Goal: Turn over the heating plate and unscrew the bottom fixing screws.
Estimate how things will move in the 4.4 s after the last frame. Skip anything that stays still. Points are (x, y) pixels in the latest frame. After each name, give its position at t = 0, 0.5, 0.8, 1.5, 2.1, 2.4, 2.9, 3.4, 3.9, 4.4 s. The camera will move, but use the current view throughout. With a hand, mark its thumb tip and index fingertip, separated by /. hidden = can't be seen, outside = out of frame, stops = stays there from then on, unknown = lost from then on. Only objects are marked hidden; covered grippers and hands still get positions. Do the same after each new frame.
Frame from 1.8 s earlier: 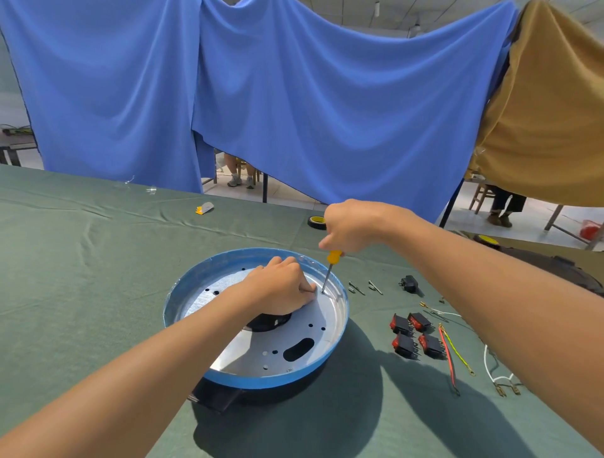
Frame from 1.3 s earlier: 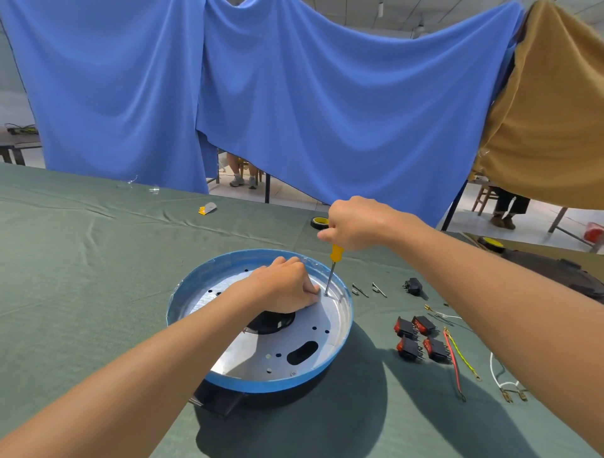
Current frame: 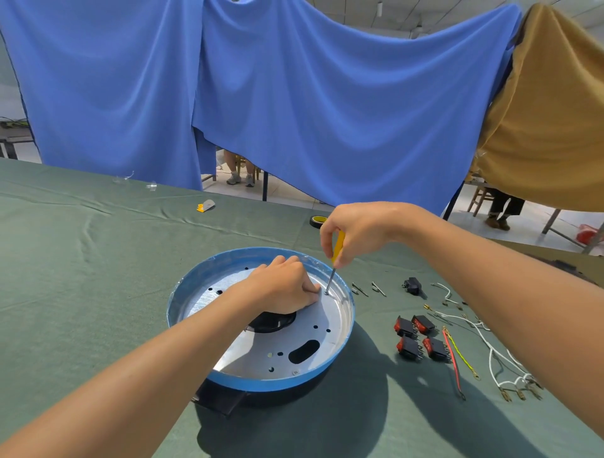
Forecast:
right hand: (326, 263)/(334, 258) (343, 261)/(338, 261) (327, 241)/(351, 257) (326, 246)/(325, 231) (320, 249)/(334, 248) (329, 239)/(335, 240) (331, 241)/(334, 237) (331, 245)/(334, 243) (334, 253)/(351, 252) (335, 250)/(354, 250)

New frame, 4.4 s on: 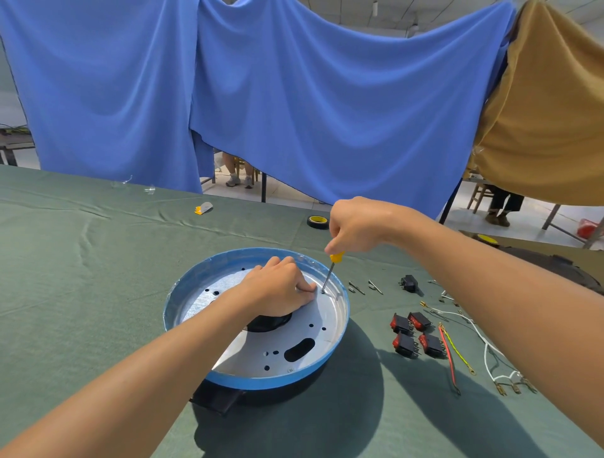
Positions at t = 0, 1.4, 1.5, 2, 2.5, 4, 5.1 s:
right hand: (329, 249)/(348, 248) (332, 244)/(349, 248) (328, 251)/(338, 247) (329, 248)/(346, 245) (323, 238)/(348, 237) (331, 243)/(335, 245) (308, 232)/(341, 240)

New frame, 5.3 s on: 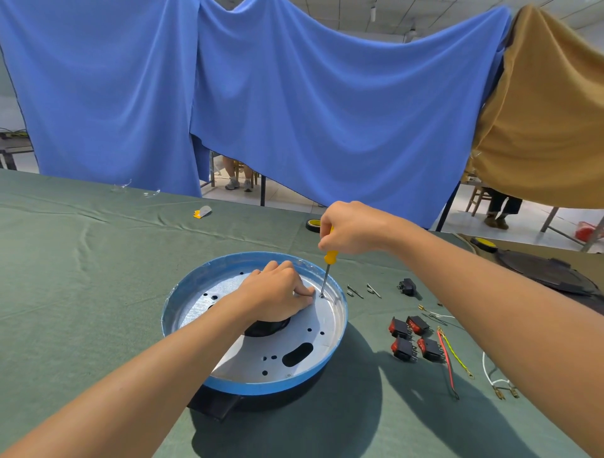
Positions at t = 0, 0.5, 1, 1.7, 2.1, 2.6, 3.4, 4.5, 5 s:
yellow-handled screwdriver: (330, 259) (331, 258) (329, 256) (365, 254) (352, 273) (356, 277) (383, 254) (363, 284) (351, 290)
long metal screw: (322, 297) (321, 296) (322, 295) hidden hidden hidden (332, 267) hidden hidden
left hand: (316, 292)/(316, 292) (316, 291)/(315, 292) (319, 292)/(322, 291) (322, 286)/(328, 292) (324, 288)/(324, 288) (328, 283)/(327, 286) (330, 250)/(328, 251) (321, 252)/(315, 253) (307, 262)/(303, 264)
right hand: (324, 243)/(330, 242) (325, 244)/(331, 246) (323, 253)/(319, 242) (346, 257)/(357, 264) (333, 282)/(337, 287) (333, 281)/(339, 292) (358, 253)/(355, 269) (355, 298)/(365, 297) (346, 299)/(360, 298)

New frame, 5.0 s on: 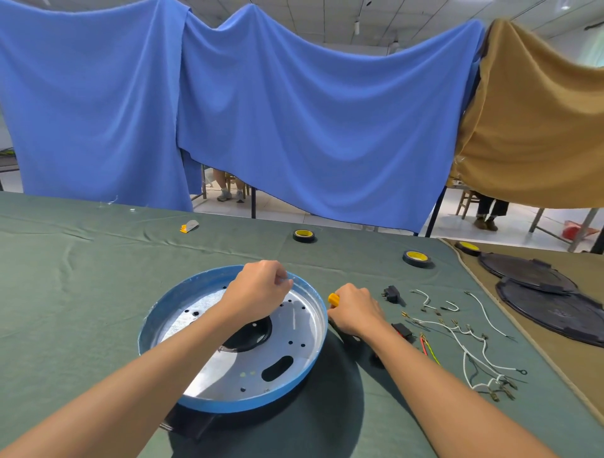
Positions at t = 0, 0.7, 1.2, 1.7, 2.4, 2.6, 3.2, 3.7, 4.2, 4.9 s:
round blue-rimmed heating plate: (233, 337) (217, 322) (201, 330) (204, 335) (207, 335) (209, 335) (209, 335) (214, 337) (219, 334) (221, 332)
yellow-handled screwdriver: (334, 300) (307, 262) (295, 279) (309, 300) (318, 302) (321, 299) (327, 283) (304, 297) (307, 306) (313, 291)
left hand: (289, 274)/(285, 276) (255, 267)/(239, 285) (246, 274)/(230, 288) (246, 280)/(228, 296) (253, 284)/(232, 301) (254, 285)/(233, 303) (252, 289)/(234, 300) (265, 290)/(247, 298) (272, 292)/(256, 302) (273, 297)/(255, 306)
right hand: (330, 309)/(343, 308) (308, 283)/(310, 284) (303, 301)/(301, 300) (309, 318)/(309, 322) (323, 318)/(324, 316) (326, 310)/(328, 311) (304, 286)/(319, 308) (307, 318)/(308, 318) (315, 326)/(313, 331) (324, 318)/(322, 317)

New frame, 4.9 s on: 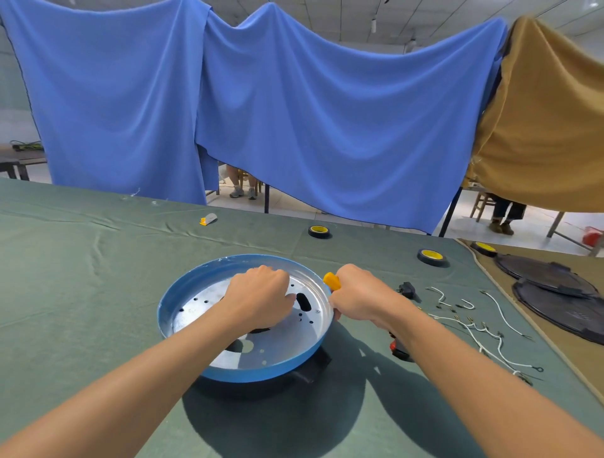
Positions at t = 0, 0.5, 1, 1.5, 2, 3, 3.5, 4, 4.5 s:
yellow-handled screwdriver: (332, 281) (335, 243) (330, 262) (328, 263) (330, 268) (322, 270) (320, 272) (326, 274) (319, 270)
left hand: (293, 286)/(276, 294) (307, 302)/(287, 299) (314, 300)/(312, 292) (313, 298)/(312, 286) (312, 299)/(311, 288) (312, 301)/(305, 294) stops
right hand: (342, 307)/(341, 306) (316, 216)/(322, 232) (321, 234)/(321, 234) (318, 236)/(319, 236) (318, 247)/(343, 252) (304, 260)/(332, 268) (307, 268)/(325, 267) (310, 271)/(340, 270) (322, 277)/(325, 277)

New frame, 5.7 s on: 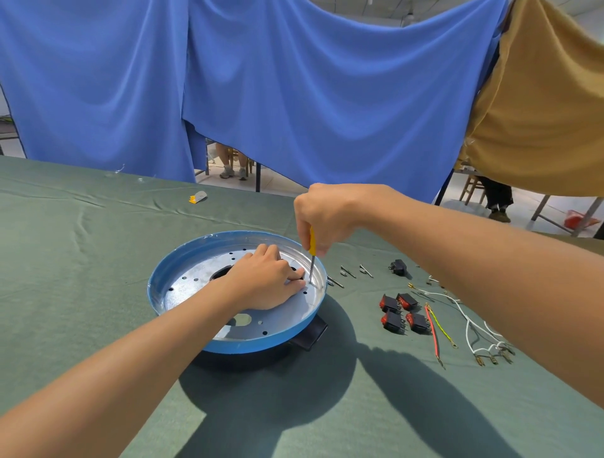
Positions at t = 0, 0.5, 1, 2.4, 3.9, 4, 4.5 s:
yellow-handled screwdriver: (312, 246) (318, 252) (320, 246) (326, 251) (313, 245) stops
right hand: (314, 250)/(308, 248) (315, 247)/(323, 242) (312, 236)/(328, 242) (316, 245)/(338, 245) (303, 239)/(326, 243) (305, 242)/(325, 242) (295, 238)/(328, 241)

